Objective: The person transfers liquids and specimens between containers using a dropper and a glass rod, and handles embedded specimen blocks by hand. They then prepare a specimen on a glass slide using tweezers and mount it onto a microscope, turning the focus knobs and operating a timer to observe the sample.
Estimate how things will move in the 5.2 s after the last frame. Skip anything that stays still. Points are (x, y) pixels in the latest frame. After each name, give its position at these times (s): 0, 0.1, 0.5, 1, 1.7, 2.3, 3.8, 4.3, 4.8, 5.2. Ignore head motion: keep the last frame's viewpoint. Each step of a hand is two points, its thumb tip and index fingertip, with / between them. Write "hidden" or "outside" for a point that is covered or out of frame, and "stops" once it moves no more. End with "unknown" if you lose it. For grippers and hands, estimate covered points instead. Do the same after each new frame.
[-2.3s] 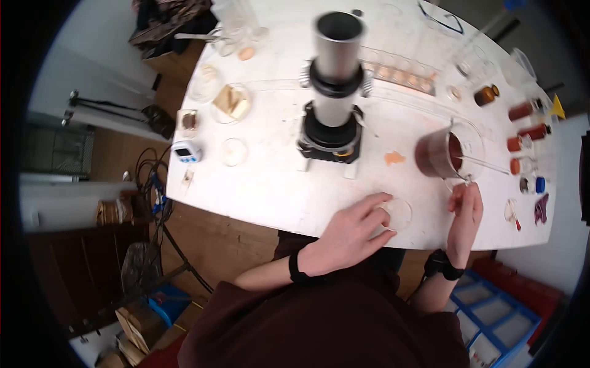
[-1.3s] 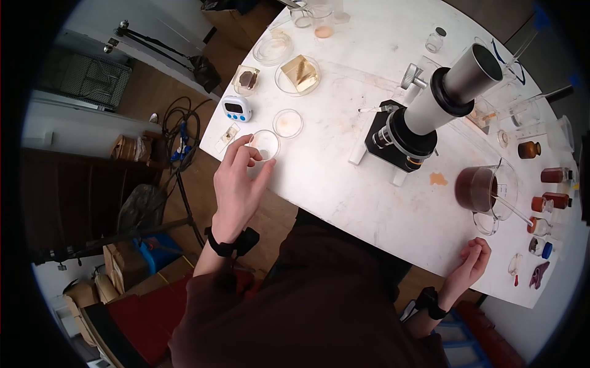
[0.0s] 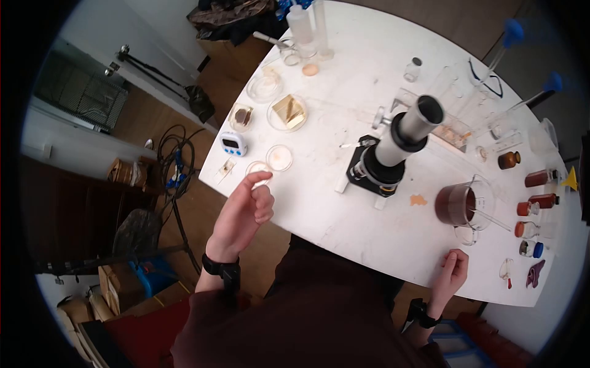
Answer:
clear glass bottle with dark specimens: (526, 247) (526, 247) (526, 247) (526, 247) (532, 249) (410, 261) (376, 246) (370, 235) (374, 238) (377, 240)
blue screw cap: (538, 249) (538, 249) (538, 249) (538, 249) (544, 253) (448, 274) (409, 266) (403, 253) (411, 256) (413, 261)
left hand: (243, 182)/(271, 175) (295, 200)/(304, 190) (342, 224)/(346, 213) (345, 226)/(349, 215) (344, 230)/(350, 219) (413, 260)/(424, 246) (377, 218)/(396, 236) (373, 206)/(394, 228) (374, 208)/(396, 230) (377, 212)/(397, 230)
right hand: (454, 253)/(450, 252) (451, 253)/(448, 253) (452, 254)/(453, 254) (527, 269)/(530, 267) (541, 252)/(545, 258) (431, 274)/(457, 260) (390, 286)/(427, 244) (386, 273)/(428, 239) (401, 271)/(433, 242) (407, 272)/(425, 248)

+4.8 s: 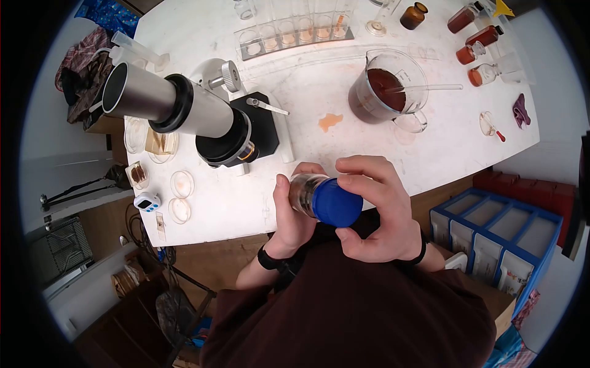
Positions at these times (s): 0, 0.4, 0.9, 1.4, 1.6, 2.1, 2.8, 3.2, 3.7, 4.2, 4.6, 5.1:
clear glass bottle with dark specimens: (306, 194) (314, 193) (318, 190) (319, 188) (318, 188) (320, 189) (329, 190) (348, 202) (341, 192) stops
blue screw cap: (337, 202) (351, 203) (356, 196) (359, 191) (358, 191) (360, 193) (372, 185) (392, 190) (380, 172) (375, 174) stops
left hand: (272, 171)/(319, 172) (277, 174)/(320, 172) (277, 172)/(319, 166) (278, 170)/(320, 164) (276, 173)/(319, 158) (279, 172)/(319, 163) (291, 179)/(324, 167) (315, 195)/(345, 180) (303, 180)/(341, 172) (299, 178)/(341, 172) (306, 192)/(338, 171) (320, 204)/(338, 170)
right hand: (340, 224)/(341, 179) (352, 218)/(341, 188) (357, 215)/(344, 197) (359, 210)/(346, 192) (359, 210)/(346, 192) (357, 210)/(347, 194) (348, 207)/(367, 160) (377, 213)/(384, 158) (356, 199)/(377, 142) (366, 197)/(372, 144) (352, 199)/(363, 146) (357, 200)/(368, 147)

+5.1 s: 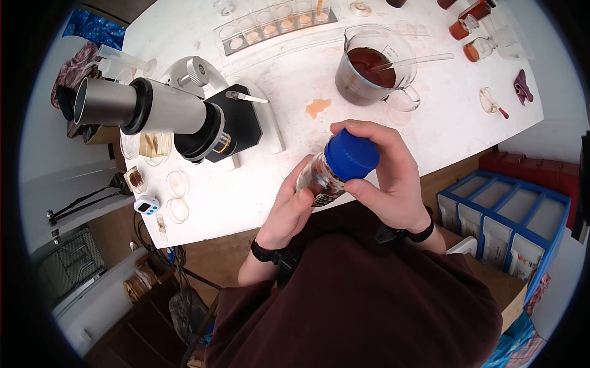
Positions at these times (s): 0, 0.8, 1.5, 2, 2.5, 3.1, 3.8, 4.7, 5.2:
clear glass bottle with dark specimens: (320, 179) (323, 179) (318, 188) (327, 189) (335, 186) (337, 187) (344, 195) (342, 188) (342, 187)
blue screw cap: (351, 155) (350, 149) (351, 164) (356, 166) (342, 146) (348, 152) (363, 158) (476, 126) (453, 71)
left hand: (304, 193)/(328, 157) (289, 171)/(335, 156) (283, 167)/(337, 161) (295, 179)/(338, 158) (323, 203)/(329, 155) (332, 209)/(329, 158) (325, 206)/(348, 173) (336, 222)/(338, 161) (337, 224)/(336, 160)
right hand: (344, 187)/(350, 128) (347, 176)/(346, 124) (350, 197)/(348, 144) (362, 202)/(347, 144) (348, 174)/(340, 115) (343, 182)/(338, 118) (392, 165)/(350, 119) (471, 129)/(482, 114) (450, 78)/(459, 59)

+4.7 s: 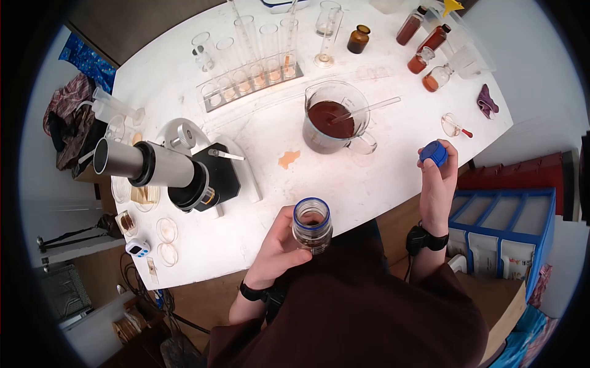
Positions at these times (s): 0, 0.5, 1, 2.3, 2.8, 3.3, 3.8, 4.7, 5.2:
clear glass bottle with dark specimens: (313, 228) (312, 228) (306, 225) hidden (297, 191) (300, 202) (303, 211) (306, 241) (308, 220)
blue screw cap: (433, 155) (409, 107) (404, 102) stops
left hand: (308, 257)/(308, 206) (310, 258)/(306, 205) (300, 255)/(301, 203) (307, 238)/(303, 189) (309, 247)/(306, 204) (320, 230)/(318, 187) (292, 237)/(290, 198) (283, 302)/(307, 240) (303, 246)/(302, 202)
right hand: (428, 158)/(439, 142) (406, 115)/(414, 95) (428, 113)/(434, 92) unknown

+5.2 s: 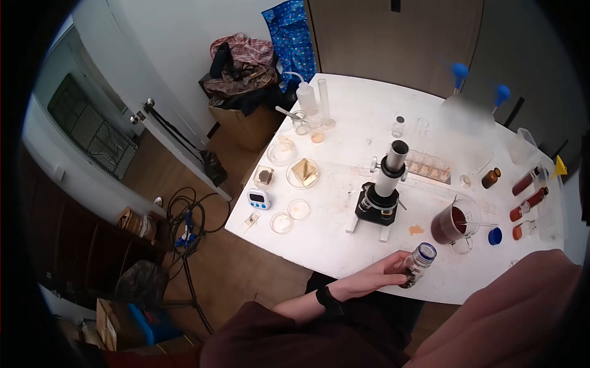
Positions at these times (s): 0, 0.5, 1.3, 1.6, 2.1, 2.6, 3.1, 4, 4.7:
clear glass bottle with dark specimens: (417, 266) (416, 265) (412, 264) (415, 265) (414, 269) (451, 275) (466, 216) (461, 187) (461, 193)
glass stirring rod: (477, 224) (477, 224) (477, 224) (477, 224) (477, 224) (477, 224) (477, 224) (481, 219) (504, 221)
left hand: (406, 278)/(417, 256) (406, 281)/(418, 261) (410, 279)/(419, 257) (408, 278)/(416, 256) (408, 286)/(411, 257) (438, 290)/(450, 257) (465, 231)/(451, 197) (459, 179)/(452, 168) (460, 184)/(452, 171)
right hand: (347, 268)/(301, 226) (420, 246)/(385, 213) (513, 271)/(499, 245) (513, 273)/(496, 247) (492, 260)/(491, 242) (435, 290)/(457, 254) (472, 249)/(475, 245) (487, 220)/(487, 216) (529, 216)/(522, 215)

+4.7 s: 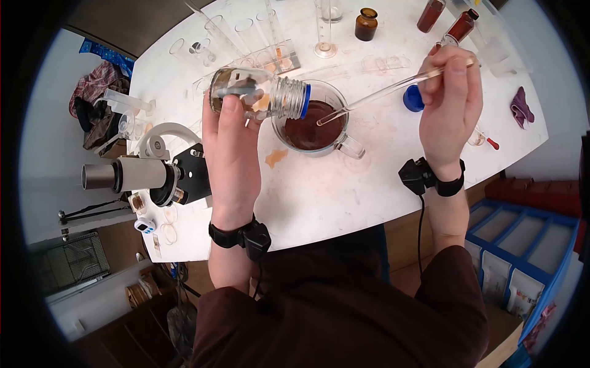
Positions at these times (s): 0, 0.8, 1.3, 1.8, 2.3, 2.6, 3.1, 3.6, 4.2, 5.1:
clear glass bottle with dark specimens: (259, 95) (256, 98) (261, 95) (264, 87) (277, 92) (279, 92) (276, 92) (277, 95) (271, 97) (271, 95)
glass stirring rod: (392, 87) (355, 70) (333, 69) (333, 66) (331, 80) (336, 82) (336, 72) (347, 78) (341, 81) (365, 79)
left hand: (225, 95)/(230, 74) (218, 99)/(240, 82) (220, 100)/(243, 80) (239, 104)/(239, 79) (259, 109)/(243, 77) (264, 111)/(241, 75) (257, 112)/(237, 76) (253, 109)/(241, 80) (236, 105)/(238, 83) (237, 105)/(234, 78)
right hand: (452, 59)/(431, 61) (446, 48)/(423, 45) (415, 64)/(388, 55) (404, 62)/(373, 54) (412, 59)/(382, 58) (428, 64)/(400, 60) (422, 68)/(395, 58) (410, 69)/(385, 62) (414, 71)/(385, 66) (439, 62)/(411, 60)

